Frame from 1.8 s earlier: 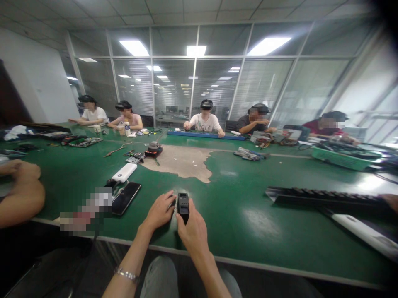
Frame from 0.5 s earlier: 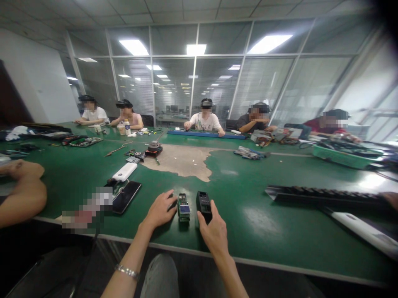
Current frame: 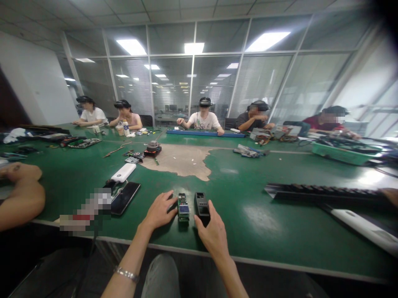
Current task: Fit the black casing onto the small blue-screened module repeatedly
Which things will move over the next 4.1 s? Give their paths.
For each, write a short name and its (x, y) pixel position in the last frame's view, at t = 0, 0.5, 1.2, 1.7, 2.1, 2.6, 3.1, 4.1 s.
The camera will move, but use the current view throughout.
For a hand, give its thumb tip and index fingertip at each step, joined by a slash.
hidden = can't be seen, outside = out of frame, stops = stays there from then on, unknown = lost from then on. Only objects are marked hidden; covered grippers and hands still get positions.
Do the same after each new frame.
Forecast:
black plastic casing: (202, 207) (202, 207) (185, 199) (182, 204) (182, 206) (182, 203) (200, 203) (198, 208)
left hand: (178, 209)/(180, 198) (175, 207)/(176, 194) (169, 203)/(174, 192) (172, 205)/(175, 194) (172, 205)/(175, 194) (172, 205)/(175, 194) (172, 205)/(175, 194) (176, 208)/(179, 198)
right hand: (199, 215)/(210, 201) (199, 214)/(210, 201) (181, 206)/(194, 193) (180, 212)/(189, 197) (178, 215)/(189, 198) (181, 212)/(189, 196) (197, 210)/(208, 197) (196, 218)/(206, 201)

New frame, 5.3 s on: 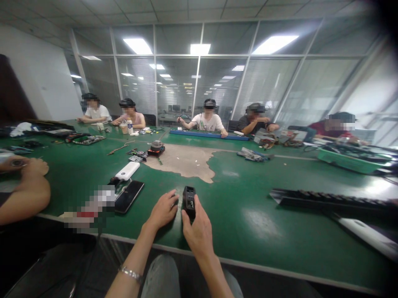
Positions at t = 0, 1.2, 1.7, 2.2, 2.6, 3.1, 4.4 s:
black plastic casing: (189, 203) (189, 207) (191, 208) (190, 207) (202, 196) (206, 210) (202, 205)
right hand: (187, 211)/(196, 195) (185, 217)/(196, 199) (184, 218)/(200, 201) (184, 215)/(194, 204) (198, 206)/(207, 194) (203, 216)/(209, 206) (199, 214)/(206, 197)

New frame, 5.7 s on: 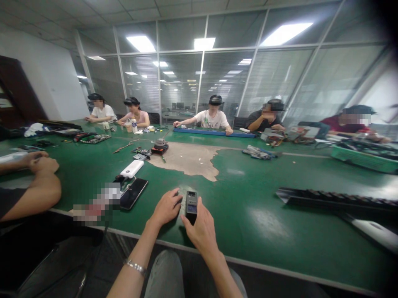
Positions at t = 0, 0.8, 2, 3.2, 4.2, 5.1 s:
black plastic casing: (192, 206) (203, 194) (206, 208) (192, 201) (192, 202) (190, 206)
right hand: (186, 216)/(200, 196) (198, 203)/(212, 189) (205, 219)/(211, 200) (189, 211)/(197, 191) (188, 210)/(197, 192) (188, 212)/(196, 197)

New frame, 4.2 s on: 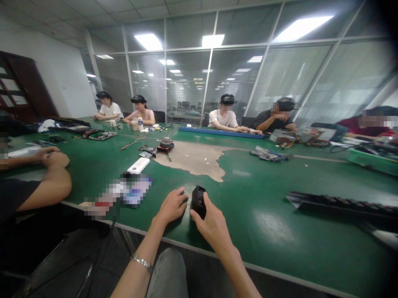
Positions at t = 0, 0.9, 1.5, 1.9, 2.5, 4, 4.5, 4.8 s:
black plastic casing: (199, 202) (197, 205) (196, 206) (196, 206) (217, 203) (200, 202) (196, 201) (196, 201)
right hand: (195, 210)/(204, 192) (195, 212)/(203, 197) (193, 214)/(203, 199) (194, 213)/(204, 198) (213, 209)/(228, 199) (198, 210)/(206, 195) (195, 210)/(202, 194) (194, 210)/(201, 194)

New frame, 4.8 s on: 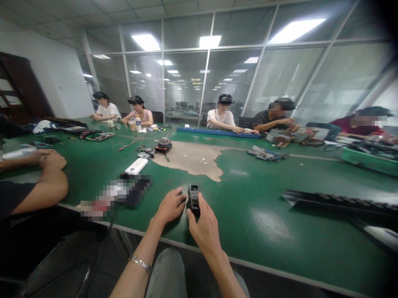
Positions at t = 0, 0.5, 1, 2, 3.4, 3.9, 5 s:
black plastic casing: (194, 201) (193, 206) (195, 206) (214, 207) (214, 210) (200, 202) (196, 205)
right hand: (193, 210)/(199, 194) (190, 215)/(199, 196) (192, 214)/(200, 198) (212, 215)/(222, 201) (211, 218)/(221, 203) (198, 210)/(207, 194) (192, 212)/(203, 195)

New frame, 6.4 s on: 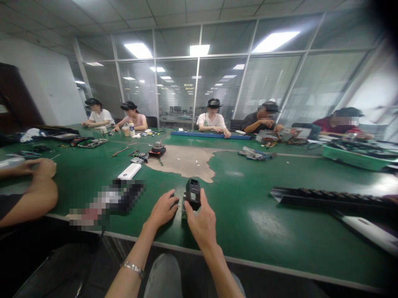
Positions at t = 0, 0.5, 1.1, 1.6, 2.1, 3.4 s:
black plastic casing: (193, 194) (209, 206) (204, 208) (204, 208) (204, 208) (192, 199)
right hand: (189, 202)/(203, 189) (206, 211)/(219, 200) (200, 217)/(215, 198) (203, 220)/(207, 199) (204, 220)/(208, 199) (191, 210)/(198, 190)

